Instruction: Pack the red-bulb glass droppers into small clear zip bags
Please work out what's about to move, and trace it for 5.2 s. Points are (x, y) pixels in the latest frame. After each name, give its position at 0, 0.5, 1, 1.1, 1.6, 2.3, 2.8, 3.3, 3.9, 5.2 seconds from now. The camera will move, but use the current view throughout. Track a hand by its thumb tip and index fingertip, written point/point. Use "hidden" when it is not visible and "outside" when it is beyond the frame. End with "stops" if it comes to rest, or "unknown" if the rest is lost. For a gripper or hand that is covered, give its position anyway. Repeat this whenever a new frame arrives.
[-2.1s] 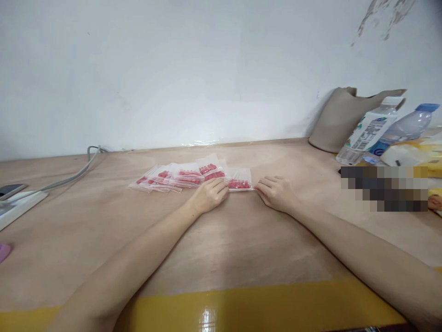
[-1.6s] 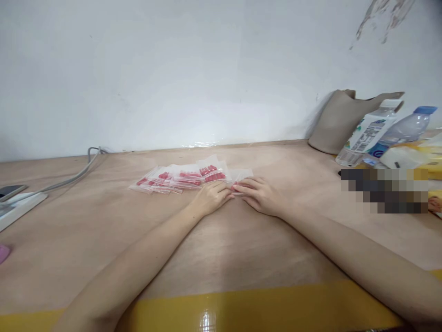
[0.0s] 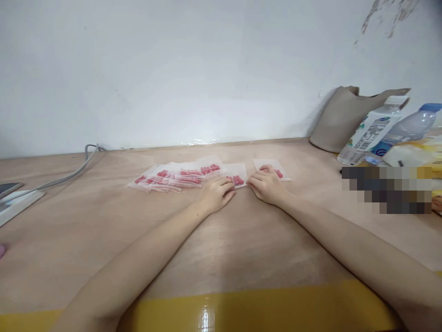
clear zip bag of red-bulb droppers: (233, 176) (233, 175) (234, 176) (233, 177) (234, 179) (268, 169) stops
clear zip bag of red-bulb droppers: (209, 166) (209, 166) (209, 166) (209, 166) (209, 166) (215, 167) (232, 176) stops
left hand: (236, 191)/(237, 188) (244, 184)/(242, 188) (230, 187)/(227, 189) (224, 188)/(222, 190) (225, 191)/(222, 191) (223, 175)/(222, 172) (224, 195)/(228, 189) (230, 190)/(233, 183) (243, 183)/(239, 187) (221, 188)/(221, 178)
right hand: (250, 180)/(250, 186) (249, 184)/(248, 187) (252, 182)/(251, 186) (252, 182)/(251, 186) (246, 187)/(242, 186) (276, 177)/(276, 172) (246, 182)/(246, 187) (248, 181)/(247, 185) (247, 182)/(248, 186) (250, 181)/(243, 183)

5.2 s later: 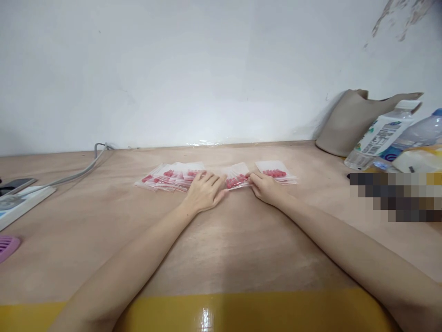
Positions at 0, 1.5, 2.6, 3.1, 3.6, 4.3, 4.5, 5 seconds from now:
clear zip bag of red-bulb droppers: (235, 176) (275, 169) (275, 169) (275, 169) (275, 169) hidden hidden hidden
clear zip bag of red-bulb droppers: (194, 171) (231, 178) (232, 177) (233, 177) (236, 176) (270, 174) stops
clear zip bag of red-bulb droppers: hidden (194, 175) (194, 175) (194, 175) (194, 175) (208, 177) (222, 178) (231, 179)
left hand: (226, 189)/(226, 179) (231, 194)/(233, 181) (242, 185)/(239, 188) (222, 185)/(219, 191) (229, 192)/(225, 180) (222, 189)/(217, 179) (235, 190)/(232, 179) (236, 197)/(232, 179)
right hand: (255, 183)/(248, 185) (248, 184)/(250, 187) (248, 184)/(250, 188) (251, 184)/(252, 188) (249, 179)/(247, 184) (282, 183)/(281, 178) (267, 190)/(271, 180) (243, 191)/(240, 188)

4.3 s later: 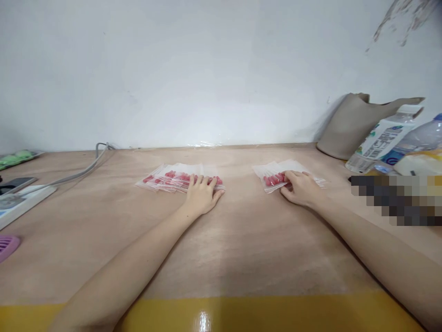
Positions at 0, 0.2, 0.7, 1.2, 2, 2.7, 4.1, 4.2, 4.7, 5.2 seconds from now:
clear zip bag of red-bulb droppers: (209, 178) (224, 180) (232, 180) (231, 180) (231, 179) (232, 179) (272, 174) stops
clear zip bag of red-bulb droppers: hidden (189, 176) (189, 176) (189, 176) (189, 176) (189, 176) (225, 182) (225, 181) stops
left hand: (223, 191)/(218, 180) (236, 192)/(233, 181) (238, 198)/(233, 181) (238, 196)/(238, 183) (242, 187)/(240, 190) (219, 188)/(217, 192) (231, 197)/(229, 179) (230, 198)/(227, 178) (229, 197)/(225, 180) (233, 194)/(235, 183)
right hand: (284, 185)/(282, 181) (268, 192)/(273, 183) (244, 193)/(241, 190) (247, 187)/(247, 190) (249, 186)/(248, 189) (251, 185)/(249, 190) (241, 196)/(237, 190) (236, 197)/(233, 190) (241, 190)/(241, 193) (243, 186)/(243, 189)

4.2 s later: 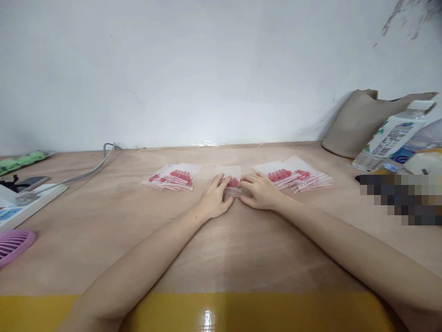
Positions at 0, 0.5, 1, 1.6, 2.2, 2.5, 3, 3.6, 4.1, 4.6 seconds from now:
clear zip bag of red-bulb droppers: (229, 180) (229, 178) (230, 177) (231, 177) (229, 178) (229, 179) (256, 167) (290, 169) stops
clear zip bag of red-bulb droppers: (182, 172) (182, 172) (182, 172) (182, 172) (182, 172) (182, 172) (183, 172) (210, 175) (227, 180) (229, 181)
left hand: (234, 196)/(230, 177) (233, 196)/(228, 179) (236, 192)/(238, 181) (242, 186)/(240, 191) (218, 190)/(220, 191) (221, 191)/(223, 192) (183, 186)/(190, 176) (223, 183)/(226, 181) (226, 198)/(229, 183) (234, 192)/(239, 186)
right hand: (239, 196)/(237, 188) (244, 188)/(244, 191) (246, 184)/(246, 188) (245, 185)/(247, 189) (246, 188)/(245, 191) (241, 192)/(234, 184) (272, 172)/(259, 165) (257, 194)/(253, 188) (242, 189)/(241, 189) (244, 188)/(246, 192)

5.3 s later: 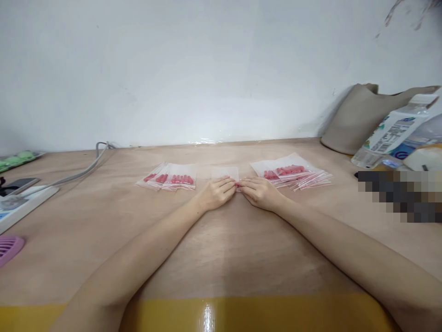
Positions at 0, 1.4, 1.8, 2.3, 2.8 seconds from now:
clear zip bag of red-bulb droppers: (226, 179) (263, 167) stops
clear zip bag of red-bulb droppers: (182, 177) (189, 177) (223, 180) stops
left hand: (236, 190)/(237, 190) (202, 184)/(198, 178) (230, 197)/(228, 181) (230, 192)/(226, 180) (229, 193)/(233, 190)
right hand: (243, 189)/(238, 192) (280, 169)/(274, 170) (249, 183)/(257, 185) (238, 188)/(240, 191) (242, 187)/(243, 191)

